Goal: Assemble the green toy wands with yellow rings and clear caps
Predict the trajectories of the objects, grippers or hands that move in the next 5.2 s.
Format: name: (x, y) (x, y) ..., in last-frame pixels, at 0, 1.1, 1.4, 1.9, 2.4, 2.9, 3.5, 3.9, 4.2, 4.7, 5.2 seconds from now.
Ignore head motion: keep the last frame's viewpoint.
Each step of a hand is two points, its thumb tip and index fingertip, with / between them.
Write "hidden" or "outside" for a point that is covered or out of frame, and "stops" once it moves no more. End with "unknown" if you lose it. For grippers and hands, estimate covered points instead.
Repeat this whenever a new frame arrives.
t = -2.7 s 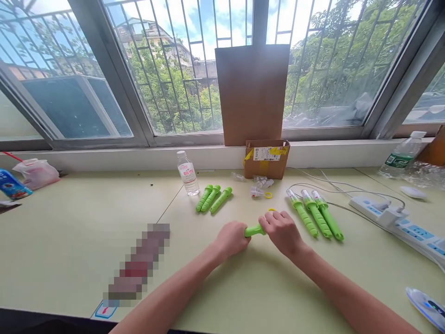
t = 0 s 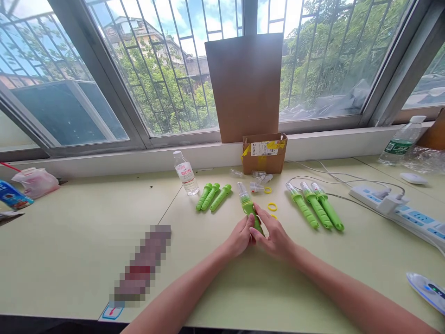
green toy wand with clear cap: (250, 210) (271, 195) (281, 199) (284, 198) (292, 204) stops
green toy wand: (220, 198) (220, 198) (220, 198) (220, 198) (220, 198) (220, 198) (220, 198) (220, 198) (224, 194) (226, 196) (238, 199)
left hand: (254, 214)/(262, 224) (262, 222)/(260, 230) (263, 223)/(260, 231) (262, 231)/(259, 233) (260, 232)/(258, 232) (261, 234)/(257, 234) (250, 221)/(248, 220) (234, 207)/(233, 202) (233, 210)/(230, 200) (231, 208)/(228, 203) (233, 210)/(239, 208)
right hand: (254, 229)/(253, 204) (274, 208)/(267, 190) (284, 207)/(276, 194) (285, 209)/(281, 198) (271, 207)/(270, 196) (260, 222)/(254, 216) (264, 215)/(262, 211) (264, 218)/(266, 221) (265, 217)/(264, 216) (269, 216)/(266, 216) (269, 217)/(265, 215)

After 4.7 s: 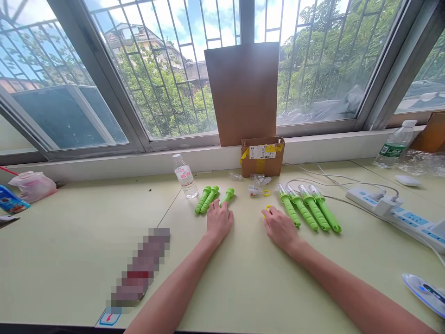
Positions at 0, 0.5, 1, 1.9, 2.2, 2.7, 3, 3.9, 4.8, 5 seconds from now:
green toy wand: (225, 199) (236, 202) (247, 214) (249, 217) (250, 218) (250, 219) (250, 219) (249, 219) stops
left hand: (230, 211)/(227, 206) (232, 213)/(238, 211) (243, 220)/(244, 213) (244, 222)/(240, 221) stops
right hand: (267, 219)/(265, 219) (268, 220)/(264, 218) (265, 221)/(259, 217) (267, 209)/(263, 207) (267, 209)/(263, 207) (271, 207)/(267, 201) (270, 211)/(268, 198) (264, 210)/(266, 204) (262, 210)/(261, 208) (261, 213)/(261, 207)

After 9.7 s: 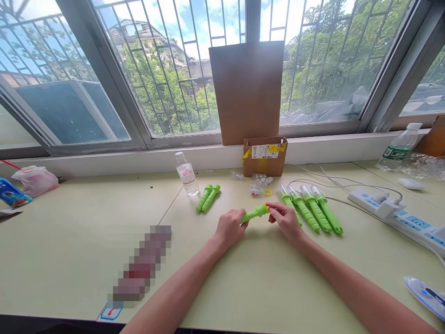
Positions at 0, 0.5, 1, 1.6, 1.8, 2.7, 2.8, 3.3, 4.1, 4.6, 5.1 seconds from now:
green toy wand: (250, 216) (248, 216) (248, 217) (246, 218) (246, 218) (244, 220) (245, 221) (243, 224) stops
yellow ring: (267, 209) (265, 209) (264, 210) (262, 212) (262, 213) (257, 215) (256, 217) (254, 223) (252, 227) (253, 230) (253, 226)
left hand: (244, 220)/(243, 219) (243, 221)/(243, 219) (244, 221)/(242, 222) (244, 222)/(240, 225) (243, 223)/(239, 226) (254, 220)/(243, 227) (254, 221)/(242, 228) (252, 223)/(241, 231) (252, 231)/(241, 232) (250, 231)/(241, 233) (251, 225)/(241, 230)
right hand: (269, 208)/(264, 206) (266, 209)/(263, 207) (266, 212)/(262, 208) (264, 214)/(261, 210) (263, 215)/(261, 211) (257, 222)/(256, 215) (256, 224)/(255, 217) (258, 219)/(257, 217) (255, 228)/(250, 233) (257, 234)/(250, 226) (256, 232)/(247, 224)

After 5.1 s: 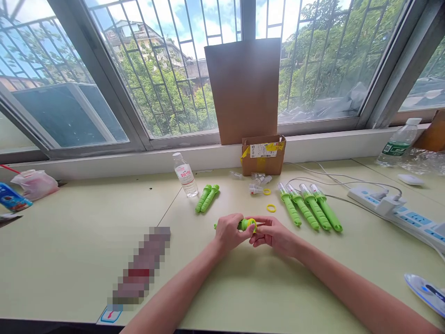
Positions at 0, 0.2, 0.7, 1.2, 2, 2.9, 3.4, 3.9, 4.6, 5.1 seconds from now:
green toy wand: (242, 225) (244, 221) (245, 221) (244, 221) (241, 226) (239, 229) (239, 230) (244, 230) (244, 226) (247, 215)
yellow ring: (252, 225) (253, 221) (255, 219) (254, 220) (250, 228) (249, 230) (249, 232) (247, 229) (250, 223) (259, 209)
left hand: (250, 224)/(240, 230) (254, 224)/(242, 228) (255, 222)/(246, 228) (254, 222)/(246, 227) (249, 226)/(242, 232) (246, 227)/(238, 235) (246, 226)/(241, 237) (245, 219)/(244, 236) (257, 230)/(253, 218) (249, 220)/(248, 213)
right hand: (255, 231)/(247, 223) (256, 224)/(249, 219) (261, 224)/(253, 224) (257, 224)/(249, 222) (254, 229)/(246, 229) (251, 231)/(245, 241) (251, 233)/(248, 243) (252, 228)/(250, 241) (254, 224)/(253, 233) (263, 209)/(260, 216)

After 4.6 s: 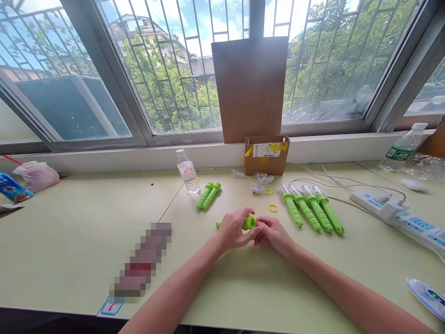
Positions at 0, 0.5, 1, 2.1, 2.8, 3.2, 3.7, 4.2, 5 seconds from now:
green toy wand: (245, 225) (248, 214) (252, 215) (252, 215) (252, 214) (253, 215) (254, 218) (253, 214) (253, 222)
yellow ring: (251, 222) (260, 208) stops
left hand: (258, 229)/(255, 217) (250, 219)/(249, 212) (254, 220)/(254, 213) (254, 221)/(255, 214) (255, 220)/(257, 215) (255, 220)/(257, 221) (258, 223)/(254, 219) (255, 218)/(253, 223) (254, 214)/(254, 227)
right hand: (255, 223)/(253, 232) (265, 209)/(262, 216) (268, 211)/(261, 210) (268, 214)/(261, 208) (267, 214)/(260, 207) (266, 216)/(258, 211) (267, 218)/(261, 212) (267, 214)/(257, 206) (268, 214)/(261, 212)

